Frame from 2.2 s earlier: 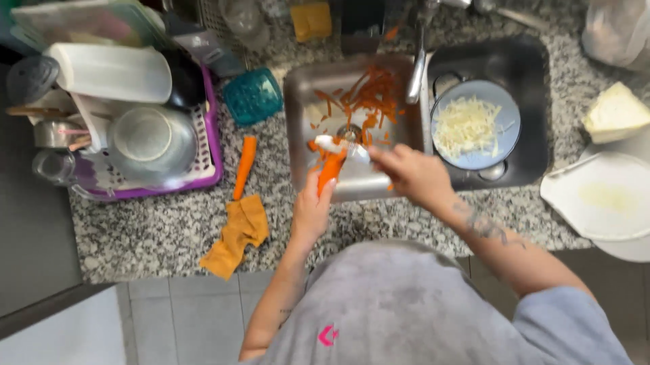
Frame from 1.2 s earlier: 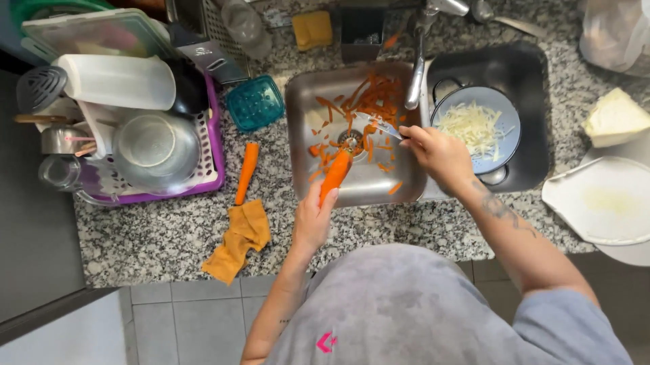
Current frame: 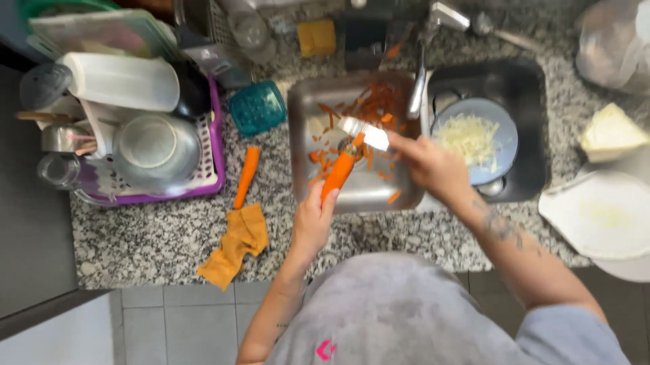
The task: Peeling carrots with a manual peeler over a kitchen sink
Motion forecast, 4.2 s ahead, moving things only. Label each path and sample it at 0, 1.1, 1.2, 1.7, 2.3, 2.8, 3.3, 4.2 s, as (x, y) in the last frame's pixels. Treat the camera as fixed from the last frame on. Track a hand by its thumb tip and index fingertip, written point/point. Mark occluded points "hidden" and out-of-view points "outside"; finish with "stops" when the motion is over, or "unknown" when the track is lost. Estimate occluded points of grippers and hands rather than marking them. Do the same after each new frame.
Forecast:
black-handled metal peeler: (388, 142) (367, 167) (376, 160) (393, 137) (396, 139) (385, 152) (364, 182) (396, 144)
left hand: (334, 189)/(332, 186) (341, 186)/(339, 185) (341, 190)/(339, 191) (351, 197)/(335, 178) (347, 192)/(343, 200) (345, 192)/(339, 193) (344, 195)/(340, 184) (349, 207)/(345, 195)
right hand: (405, 156)/(387, 138) (385, 183)/(368, 168) (393, 176)/(375, 157) (403, 151)/(394, 135) (409, 155)/(397, 136) (398, 167)/(384, 151) (380, 194)/(368, 181) (401, 153)/(391, 140)

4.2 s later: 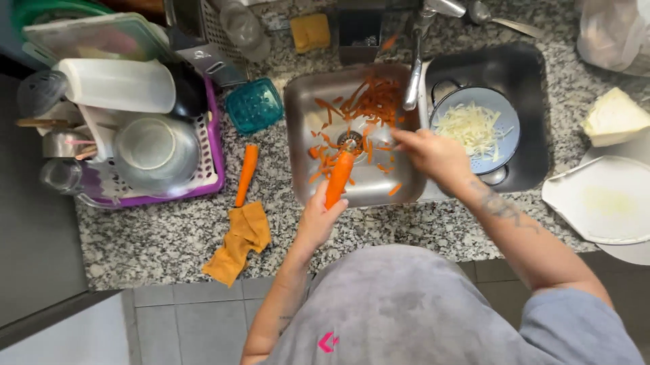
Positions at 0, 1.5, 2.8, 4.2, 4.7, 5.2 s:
thick carrot: (339, 178) (337, 175) (338, 180) (345, 172) (374, 165) (401, 93)
black-handled metal peeler: (395, 139) (402, 128) (395, 133) (382, 173) (383, 154) (491, 42)
left hand: (350, 203)/(345, 191) (341, 193)/(340, 187) (333, 188)/(347, 196) (337, 177)/(349, 191) (387, 190)/(371, 145) (397, 107)/(404, 72)
right hand: (400, 148)/(390, 135) (408, 140)/(402, 125) (403, 147)/(395, 131) (393, 138)/(364, 172) (369, 173)/(378, 156) (473, 54)/(478, 55)

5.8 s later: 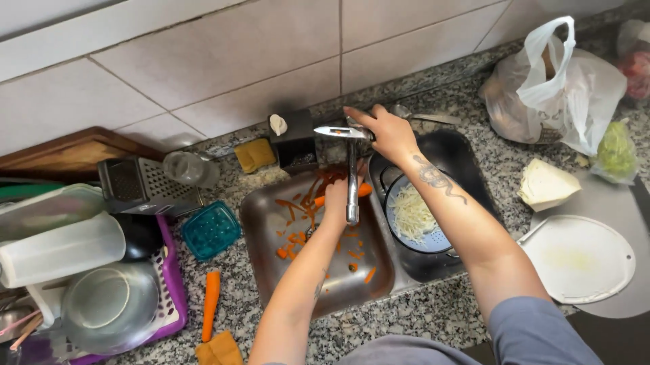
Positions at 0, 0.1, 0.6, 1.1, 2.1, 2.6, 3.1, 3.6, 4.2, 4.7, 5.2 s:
thick carrot: (342, 196) (344, 195) (351, 211) (323, 240) (318, 246) (336, 252) (340, 255) (345, 242) (349, 234) (364, 226) (326, 239)
slender carrot: (210, 304) (210, 304) (210, 304) (210, 304) (210, 304) (210, 304) (210, 304) (210, 304) (210, 304) (345, 231) (314, 248)
black-handled metal peeler: (364, 134) (365, 134) (397, 172) (346, 220) (353, 244) (361, 250) (366, 247) (375, 230) (363, 227) (380, 220) (395, 190)
left hand: (349, 197)/(362, 175) (348, 198)/(365, 163) (374, 212)/(357, 209) (332, 246)/(321, 232) (327, 246)/(320, 238) (350, 229)/(341, 225) (351, 229)/(344, 223) (360, 222)/(349, 218) (235, 282)/(209, 276) (362, 246)/(348, 225) (335, 254)/(320, 235)
right hand: (372, 130)/(346, 108) (373, 129)/(347, 109) (391, 185)/(401, 164) (345, 221)/(337, 216) (356, 257)/(354, 243) (368, 262)/(367, 250) (373, 259)/(369, 246) (361, 255)/(371, 236) (344, 241)/(357, 227) (359, 237)/(375, 222) (383, 201)/(388, 195)

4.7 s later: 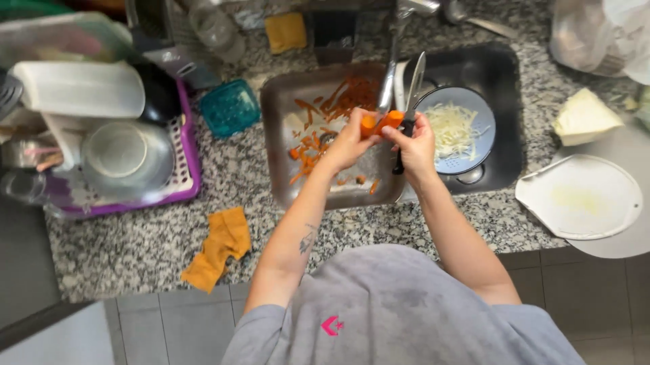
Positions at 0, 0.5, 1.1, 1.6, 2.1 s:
thick carrot: (389, 122) (344, 139) (315, 136) (223, 164) (229, 177)
slender carrot: (368, 126) (331, 146) (308, 145) (210, 177) (209, 187)
black-handled metal peeler: (409, 114) (434, 79) (440, 34) (412, 160) (379, 219)
left hand: (384, 139)/(374, 116) (351, 152)/(339, 132) (317, 154)/(303, 138) (236, 163)/(196, 145) (226, 233)/(216, 229)
right hand: (384, 127)/(403, 117) (418, 91)/(426, 83) (433, 58)/(444, 33) (417, 179)/(414, 159) (395, 229)/(384, 220)

